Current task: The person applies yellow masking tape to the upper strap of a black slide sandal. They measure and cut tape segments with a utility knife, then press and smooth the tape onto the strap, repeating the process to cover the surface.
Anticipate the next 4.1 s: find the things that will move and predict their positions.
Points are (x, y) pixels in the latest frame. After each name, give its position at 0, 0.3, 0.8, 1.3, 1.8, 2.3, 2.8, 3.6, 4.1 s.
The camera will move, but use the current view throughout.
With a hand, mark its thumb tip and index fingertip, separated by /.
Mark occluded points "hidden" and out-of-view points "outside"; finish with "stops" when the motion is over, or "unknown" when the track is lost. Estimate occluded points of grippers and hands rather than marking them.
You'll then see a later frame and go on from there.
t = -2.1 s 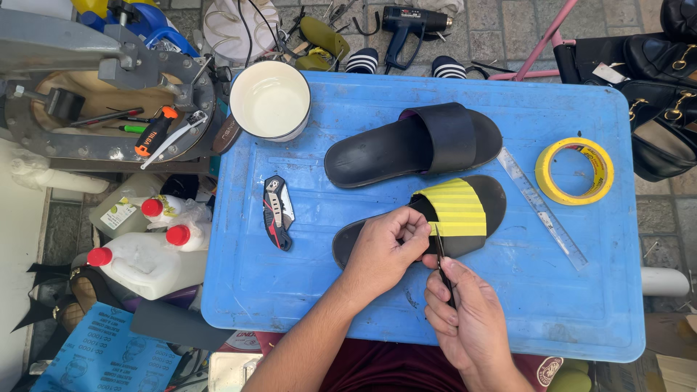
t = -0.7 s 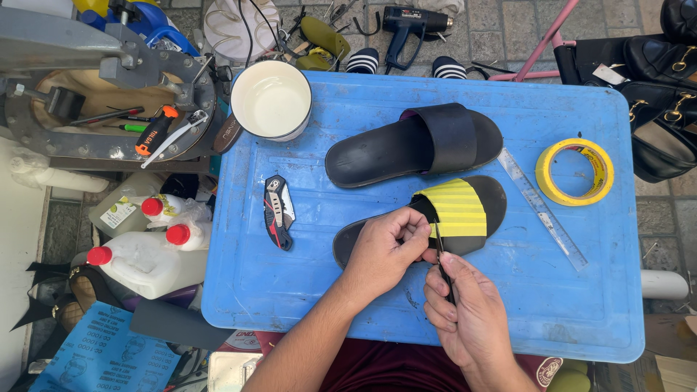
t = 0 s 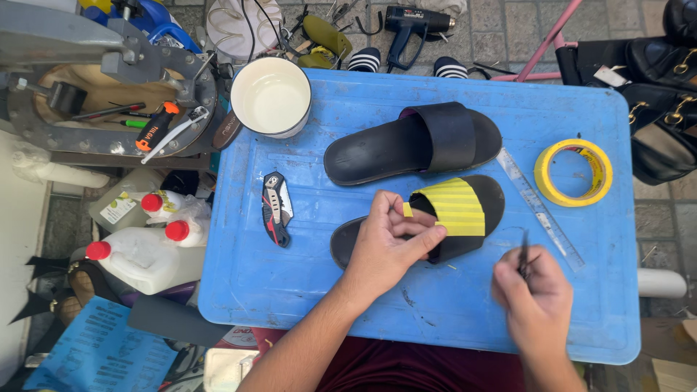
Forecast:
black slide sandal with yellow-taped strap: (420, 220) (421, 225) (421, 228) (429, 233) (420, 227) (416, 228) (418, 225) (418, 230) (412, 240)
small black thread snips: (525, 259) (526, 231) (521, 228) (554, 216) (517, 230) (517, 230) (512, 232) (548, 222) (583, 223)
small yellow tape scrap: (407, 209) (414, 220) (419, 228) (443, 251) (405, 229) (413, 237) (409, 235) (409, 244) hidden
left hand: (438, 229)/(403, 215) (438, 227)/(413, 222) (437, 232)/(415, 226) (461, 229)/(429, 243) (427, 209)/(419, 223) (447, 227)/(406, 237) (444, 221)/(404, 235) (433, 230)/(402, 240) (319, 262)/(307, 275)
right hand: (503, 267)/(507, 268) (487, 228)/(514, 245) (480, 230)/(507, 245) (515, 212)/(536, 223) (471, 230)/(505, 237) (481, 225)/(508, 238) (475, 227)/(505, 240) (511, 209)/(533, 227) (546, 207)/(563, 230)

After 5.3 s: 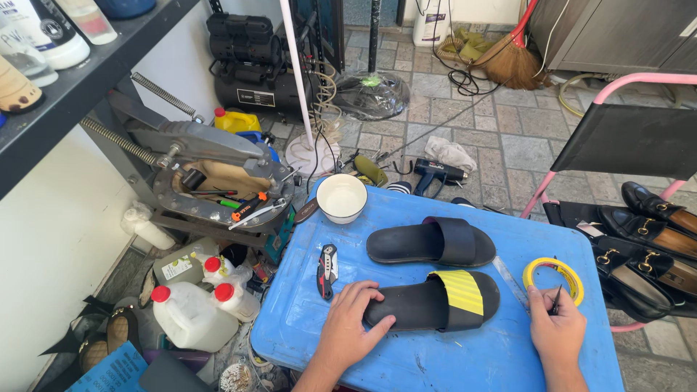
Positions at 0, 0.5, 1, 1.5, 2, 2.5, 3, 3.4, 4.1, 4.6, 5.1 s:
black slide sandal with yellow-taped strap: (429, 303) (432, 302) (434, 301) (441, 302) (440, 297) (443, 296) (447, 281) (441, 277) stops
yellow masking tape roll: (553, 283) (553, 283) (553, 283) (553, 283) (553, 283) (547, 279) (561, 287) (481, 359) (473, 370) (463, 360) (508, 360)
small black thread snips: (554, 303) (559, 304) (560, 302) (521, 320) (523, 304) (576, 310) (591, 324) outside outside (522, 359) (563, 365)
left hand: (391, 321)/(377, 301) (391, 320)/(379, 300) (401, 334)/(385, 302) (464, 303)/(453, 293) (462, 288)/(448, 287) (467, 334)/(453, 305) (429, 305)/(427, 279) (475, 345)/(471, 321) (450, 342)/(442, 317) (439, 325)/(421, 314) (453, 306)/(435, 292)
right hand: (533, 288)/(541, 311) (536, 289)/(545, 309) (537, 288)/(546, 308) (496, 312)/(508, 311) (492, 305)/(493, 291) (555, 295)/(566, 281) (566, 307)/(578, 292) (496, 381)/(508, 361) (485, 376)/(496, 352) (510, 356)/(483, 346) (536, 374)/(531, 356)

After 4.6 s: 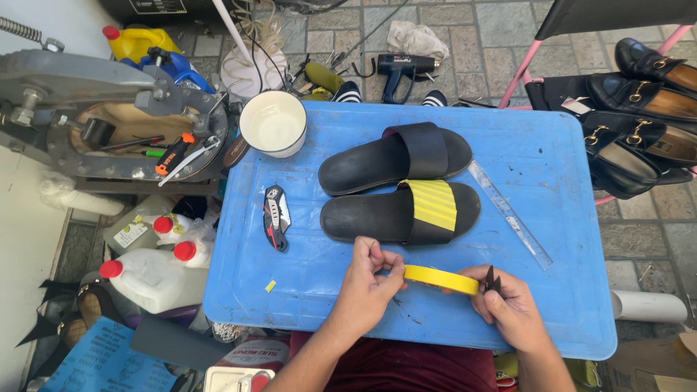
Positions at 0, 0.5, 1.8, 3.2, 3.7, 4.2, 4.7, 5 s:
yellow masking tape roll: (441, 280) (485, 272) (488, 244) (485, 239) (488, 239) (493, 247) (494, 241) (508, 245)
small black thread snips: (491, 285) (532, 291) (492, 253) (483, 243) (492, 245) (536, 267) (524, 253) (543, 255)
left hand: (401, 265)/(381, 256) (411, 247)/(389, 235) (407, 210)/(387, 193) (404, 213)/(407, 204) (428, 210)/(420, 221) (448, 218)/(413, 223) (457, 218)/(408, 190) (440, 224)/(402, 186)
right hand: (478, 286)/(453, 275) (503, 306)/(500, 282) (467, 251)/(496, 248) (461, 244)/(493, 247) (467, 241)/(494, 240) (493, 257)/(506, 240) (486, 246)/(498, 230) (497, 250)/(514, 226)

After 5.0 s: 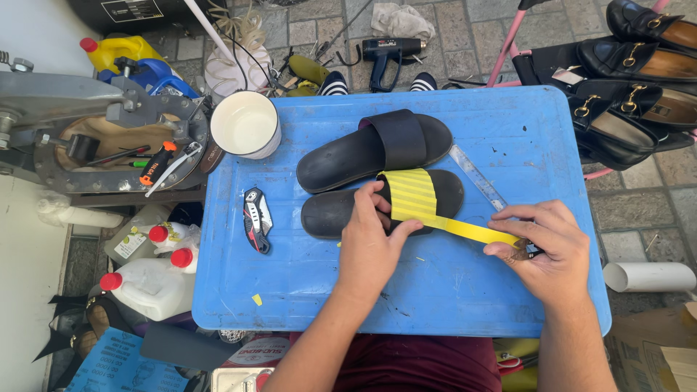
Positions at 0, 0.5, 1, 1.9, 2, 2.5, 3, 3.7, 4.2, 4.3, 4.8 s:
yellow masking tape roll: (494, 238) (489, 234) (497, 231) (492, 231) (493, 231) (493, 231) (492, 232) (475, 171) (328, 202) stops
small black thread snips: (526, 250) (528, 243) (451, 283) (443, 276) (444, 271) (443, 267) (443, 266) (418, 299) (423, 268) (434, 258) (449, 234)
left hand: (418, 224)/(377, 187) (436, 214)/(436, 185) (469, 240)/(480, 221) (467, 242)/(477, 221) (467, 242)/(477, 222) (467, 242)/(477, 220) (466, 240)/(475, 221) (428, 212)/(438, 188) (353, 232)/(342, 218) stops
right hand: (478, 248)/(494, 221) (475, 241)/(498, 223) (440, 279)/(442, 285) (451, 255)/(430, 248) (453, 251)/(432, 244) (451, 245)/(432, 242) (450, 244)/(433, 242) (399, 294)/(409, 263) (403, 267)/(439, 224) (412, 260)/(427, 222) (433, 230)/(433, 234)

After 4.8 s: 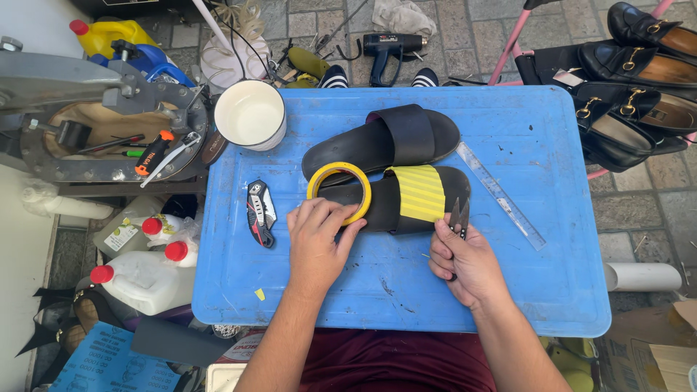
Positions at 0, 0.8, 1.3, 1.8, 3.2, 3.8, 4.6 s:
yellow masking tape roll: (339, 194) (471, 258) (470, 275) (488, 252) (476, 239) stops
small black thread snips: (457, 223) (506, 245) (511, 264) (540, 277) (490, 261) (499, 253) (510, 251)
left hand: (364, 222)/(355, 207) (421, 259)/(426, 241) (420, 261)/(422, 262) (395, 225)/(390, 227) (395, 211)/(393, 213) (415, 226)/(398, 214) (437, 211)/(431, 198)
right hand: (442, 219)/(441, 222) (466, 246)/(468, 233) (467, 261)/(474, 247) (501, 276)/(507, 254) (460, 250)/(479, 239) (460, 247)/(479, 236) (462, 252)/(488, 232)

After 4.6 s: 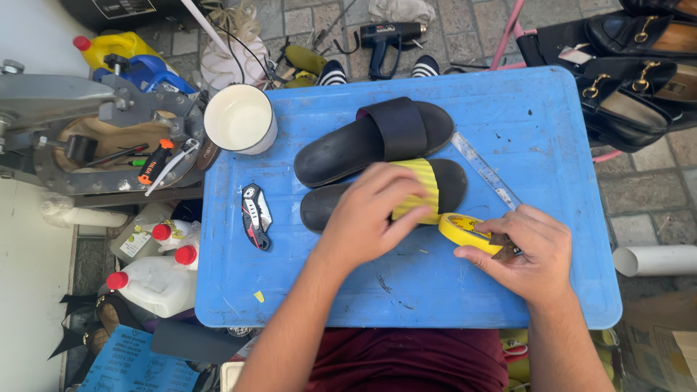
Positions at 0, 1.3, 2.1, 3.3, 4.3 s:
black slide sandal with yellow-taped strap: (384, 197) (384, 197) (384, 197) (380, 200) (382, 225)
yellow masking tape roll: (474, 235) (485, 232) (484, 233) (503, 173) (503, 173)
small black thread snips: (506, 250) (429, 264) (423, 283) (539, 224) (482, 232)
left hand: (426, 212)/(420, 198) (465, 236)/(466, 225) (465, 239)/(467, 227) (392, 228)/(350, 180) (379, 185)/(377, 176)
right hand: (456, 252)/(483, 231) (438, 246)/(427, 236) (421, 297)/(417, 280) (498, 204)/(512, 190) (434, 240)/(435, 220)

